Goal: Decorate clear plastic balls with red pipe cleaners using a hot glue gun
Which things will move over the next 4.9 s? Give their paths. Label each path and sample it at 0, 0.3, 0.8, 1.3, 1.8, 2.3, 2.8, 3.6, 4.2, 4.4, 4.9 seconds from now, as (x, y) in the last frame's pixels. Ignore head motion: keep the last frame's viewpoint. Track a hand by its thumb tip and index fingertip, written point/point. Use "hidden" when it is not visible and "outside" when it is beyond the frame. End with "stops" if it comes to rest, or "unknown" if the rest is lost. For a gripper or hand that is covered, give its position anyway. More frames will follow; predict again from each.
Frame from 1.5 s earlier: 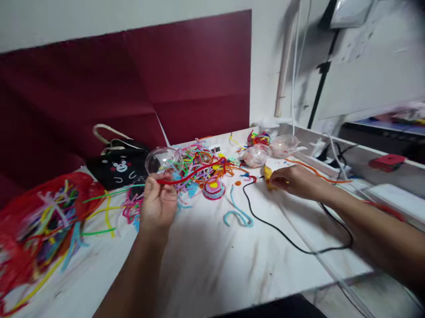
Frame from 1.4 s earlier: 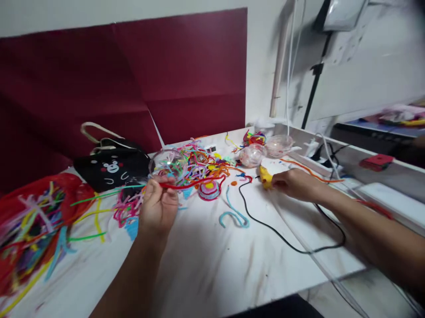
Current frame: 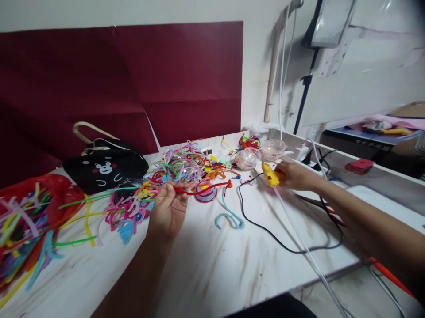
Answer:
yellow hot glue gun: (270, 175) (280, 169) (278, 161) (274, 152) (256, 190) (257, 192) (251, 205) (246, 209) stops
clear plastic ball: (187, 172) (191, 177) (195, 180) (197, 182) (206, 178) (216, 172) (218, 174) stops
red pipe cleaner: (201, 191) (207, 193) (210, 196) (213, 199) (217, 191) (231, 172) (236, 177) (235, 179) stops
left hand: (173, 182)/(172, 186) (181, 184)/(179, 187) (185, 187)/(183, 189) (191, 186)/(187, 191) (202, 178)/(200, 182) (217, 178)/(214, 178) (215, 182)/(210, 182) (220, 184)/(213, 184) stops
right hand: (277, 184)/(275, 177) (289, 178)/(285, 171) (282, 170)/(277, 167) (273, 164)/(260, 163) (254, 207)/(240, 200) (256, 210)/(243, 202) (249, 216)/(241, 209) (250, 220)/(238, 208) (249, 218)/(240, 213) stops

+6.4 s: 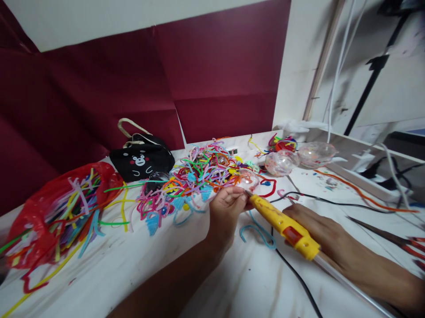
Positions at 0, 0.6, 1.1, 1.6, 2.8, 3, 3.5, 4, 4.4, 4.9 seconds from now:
right hand: (291, 241)/(276, 229) (292, 241)/(278, 229) (290, 240)/(279, 233) (291, 242)/(278, 230) (291, 240)/(280, 232) (289, 240)/(280, 234) (289, 240)/(282, 232) (290, 240)/(281, 232) (291, 243)/(284, 235) (292, 241)/(282, 231)

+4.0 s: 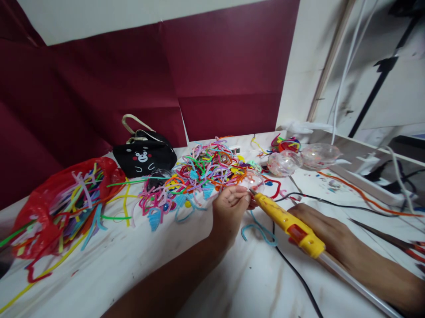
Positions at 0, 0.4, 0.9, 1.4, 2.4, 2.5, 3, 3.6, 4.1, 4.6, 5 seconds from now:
yellow hot glue gun: (290, 224) (289, 226) (291, 224) (289, 227) (292, 226) (293, 227) (298, 217) (298, 220) (293, 219) (303, 226) (320, 238)
clear plastic ball: (252, 182) (251, 182) (252, 184) (251, 182) (252, 184) (252, 183) (243, 183) (235, 180) (235, 180) (243, 182) (242, 183)
red pipe cleaner: (276, 190) (275, 189) (276, 190) (275, 189) (276, 190) (276, 189) (255, 190) (251, 185) (250, 186) (250, 193) (251, 189)
left hand: (257, 194)/(245, 192) (255, 193)/(244, 191) (256, 195)/(246, 192) (255, 195)/(245, 191) (256, 194)/(245, 192) (255, 194)/(244, 191) (248, 187)/(237, 186) (240, 181)/(229, 181) (240, 181)/(230, 181) (245, 186)/(235, 185) (245, 186)/(236, 186)
right hand: (292, 239)/(284, 231) (294, 242)/(286, 234) (295, 240)/(284, 230) (293, 242)/(288, 236) (299, 241)/(288, 234) (298, 241)/(286, 231) (305, 228)/(293, 210) (311, 223)/(296, 213) (300, 213)/(289, 205) (250, 195)/(252, 200) (257, 196)/(257, 201)

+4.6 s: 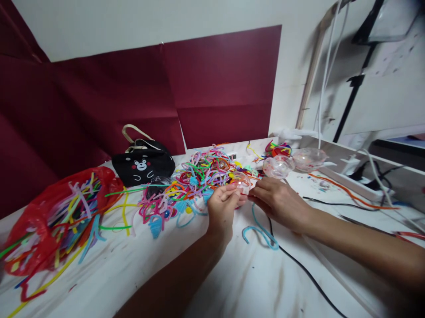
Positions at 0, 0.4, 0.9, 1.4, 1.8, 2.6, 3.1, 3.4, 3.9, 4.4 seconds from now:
yellow hot glue gun: (304, 218) (323, 219) stops
red pipe cleaner: (249, 195) (250, 191) (243, 193) (243, 194) stops
left hand: (245, 188)/(235, 188) (245, 188)/(236, 188) (241, 189)/(238, 189) (242, 188)/(239, 189) (243, 188)/(238, 188) (243, 187)/(238, 188) (242, 187)/(238, 188) (241, 187)/(236, 189) (240, 184)/(232, 187) (230, 182)/(228, 183)
right hand: (249, 197)/(251, 202) (255, 197)/(256, 203) (247, 198)/(250, 205) (246, 198)/(251, 206) (245, 199)/(248, 205) (244, 198)/(248, 205) (245, 200)/(249, 206) (245, 201)/(247, 206) (247, 204)/(245, 208) (251, 203)/(248, 209)

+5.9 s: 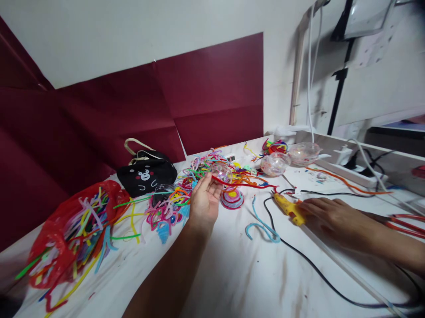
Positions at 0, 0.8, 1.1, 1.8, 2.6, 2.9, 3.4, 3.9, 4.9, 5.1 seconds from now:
yellow hot glue gun: (290, 209) (300, 203) (320, 187) (279, 205) (255, 213) (254, 213) (254, 213) (255, 214) (259, 214) (259, 214)
clear plastic ball: (220, 174) (211, 168) (210, 167) (227, 168) (228, 176) stops
red pipe cleaner: (244, 185) (231, 174) (231, 172) (230, 184) (244, 188) stops
left hand: (210, 175)/(208, 175) (199, 170)/(197, 170) (198, 170)/(196, 169) (216, 170)/(212, 172) (219, 176)/(216, 177) (221, 176)/(218, 178) (222, 175)/(218, 178) (221, 177)/(217, 178) (218, 176)/(214, 177) (217, 176)/(212, 179)
right hand: (322, 221)/(296, 210) (312, 203)/(298, 197) (312, 198)/(303, 187) (274, 212)/(264, 203) (261, 218)/(254, 209) (260, 217)/(254, 211) (260, 217)/(256, 214) (261, 217)/(257, 214) stops

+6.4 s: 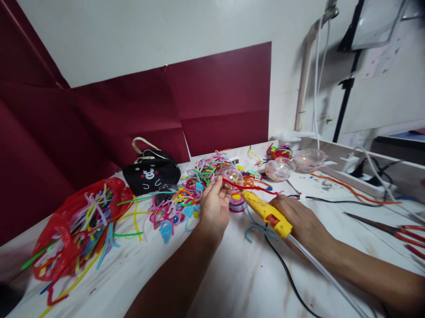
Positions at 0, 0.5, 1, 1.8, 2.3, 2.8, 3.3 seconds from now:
yellow hot glue gun: (268, 214) (267, 214) (266, 214) (264, 214) (268, 223) (263, 249) (256, 249)
left hand: (220, 178)/(219, 178) (220, 178)/(217, 178) (224, 177)/(219, 179) (230, 180)/(225, 183) (222, 177)/(218, 179) (215, 177)/(213, 178) (219, 178)/(217, 178)
right hand: (271, 217)/(268, 216) (271, 218)/(268, 215) (270, 217)/(266, 215) (268, 217)/(265, 217) (272, 223)/(264, 219) (280, 242)/(261, 241) (257, 212)/(249, 208)

